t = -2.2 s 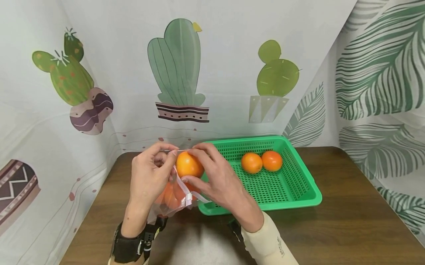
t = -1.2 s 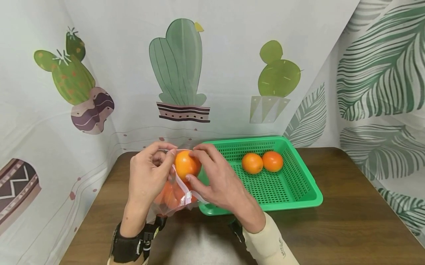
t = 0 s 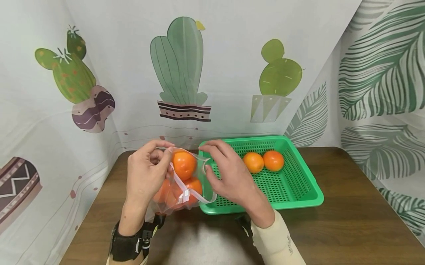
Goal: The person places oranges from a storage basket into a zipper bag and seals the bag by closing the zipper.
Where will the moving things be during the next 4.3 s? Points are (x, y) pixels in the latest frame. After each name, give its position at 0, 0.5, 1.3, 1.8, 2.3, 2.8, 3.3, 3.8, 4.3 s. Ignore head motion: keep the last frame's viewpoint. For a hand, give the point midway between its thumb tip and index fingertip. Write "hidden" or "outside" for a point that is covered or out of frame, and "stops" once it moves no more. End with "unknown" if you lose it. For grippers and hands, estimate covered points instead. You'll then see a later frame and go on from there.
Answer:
orange: (184, 165) (179, 164) (180, 173) stops
right hand: (204, 158) (217, 154) (236, 154) (251, 153) (255, 152) (275, 139) (281, 136) (274, 146) (270, 158)

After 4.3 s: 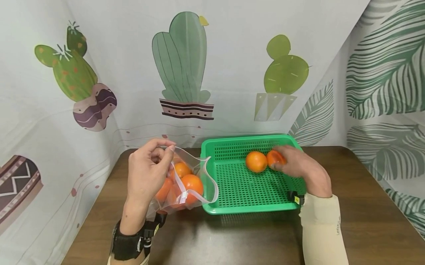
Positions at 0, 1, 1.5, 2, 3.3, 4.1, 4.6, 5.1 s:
orange: (277, 160) (276, 163) (276, 166) (277, 172) (279, 180) (278, 183) (278, 184) (278, 179)
right hand: (274, 157) (274, 163) (272, 167) (272, 173) (277, 182) (276, 186) (276, 186) (275, 182)

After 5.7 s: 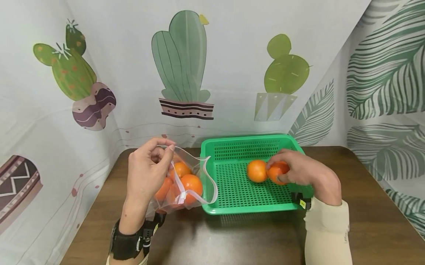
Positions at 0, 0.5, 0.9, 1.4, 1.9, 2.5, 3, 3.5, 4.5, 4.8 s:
orange: (279, 173) (278, 169) (273, 165) (267, 163) (262, 165) (248, 166) (232, 166) (215, 170) (192, 173) (190, 172)
right hand: (275, 176) (273, 173) (270, 172) (266, 171) (261, 174) (247, 177) (231, 178) (213, 177) (189, 181) (188, 180)

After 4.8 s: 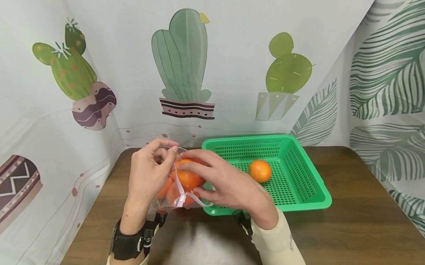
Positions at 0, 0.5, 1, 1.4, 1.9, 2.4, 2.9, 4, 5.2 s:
orange: (190, 173) (187, 170) (183, 165) (176, 168) (174, 169) (175, 169) hidden hidden hidden
right hand: (188, 181) (184, 178) (187, 175) (189, 173) (204, 163) (221, 157) (234, 154) (247, 171) (247, 171)

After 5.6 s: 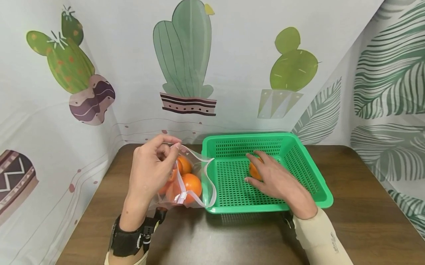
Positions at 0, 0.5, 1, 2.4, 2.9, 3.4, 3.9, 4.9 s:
orange: (258, 169) (259, 170) (259, 181) (263, 188) (264, 186) (264, 184) (264, 183) (260, 178)
right hand: (248, 167) (249, 169) (252, 182) (256, 194) (257, 190) (256, 188) (255, 186) (250, 181)

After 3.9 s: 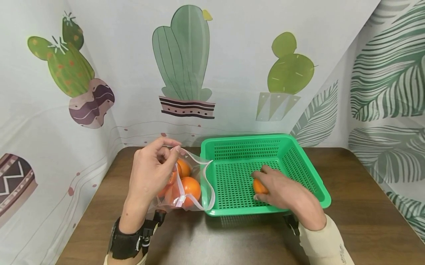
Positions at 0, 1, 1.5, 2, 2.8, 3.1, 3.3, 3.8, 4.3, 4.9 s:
orange: (262, 185) (258, 180) (252, 178) (246, 178) (236, 181) (234, 179) (232, 178) (226, 176) (220, 174) (211, 173)
right hand: (254, 188) (248, 183) (241, 179) (236, 181) (227, 186) (224, 182) (222, 180) (216, 177) (209, 176) (200, 177)

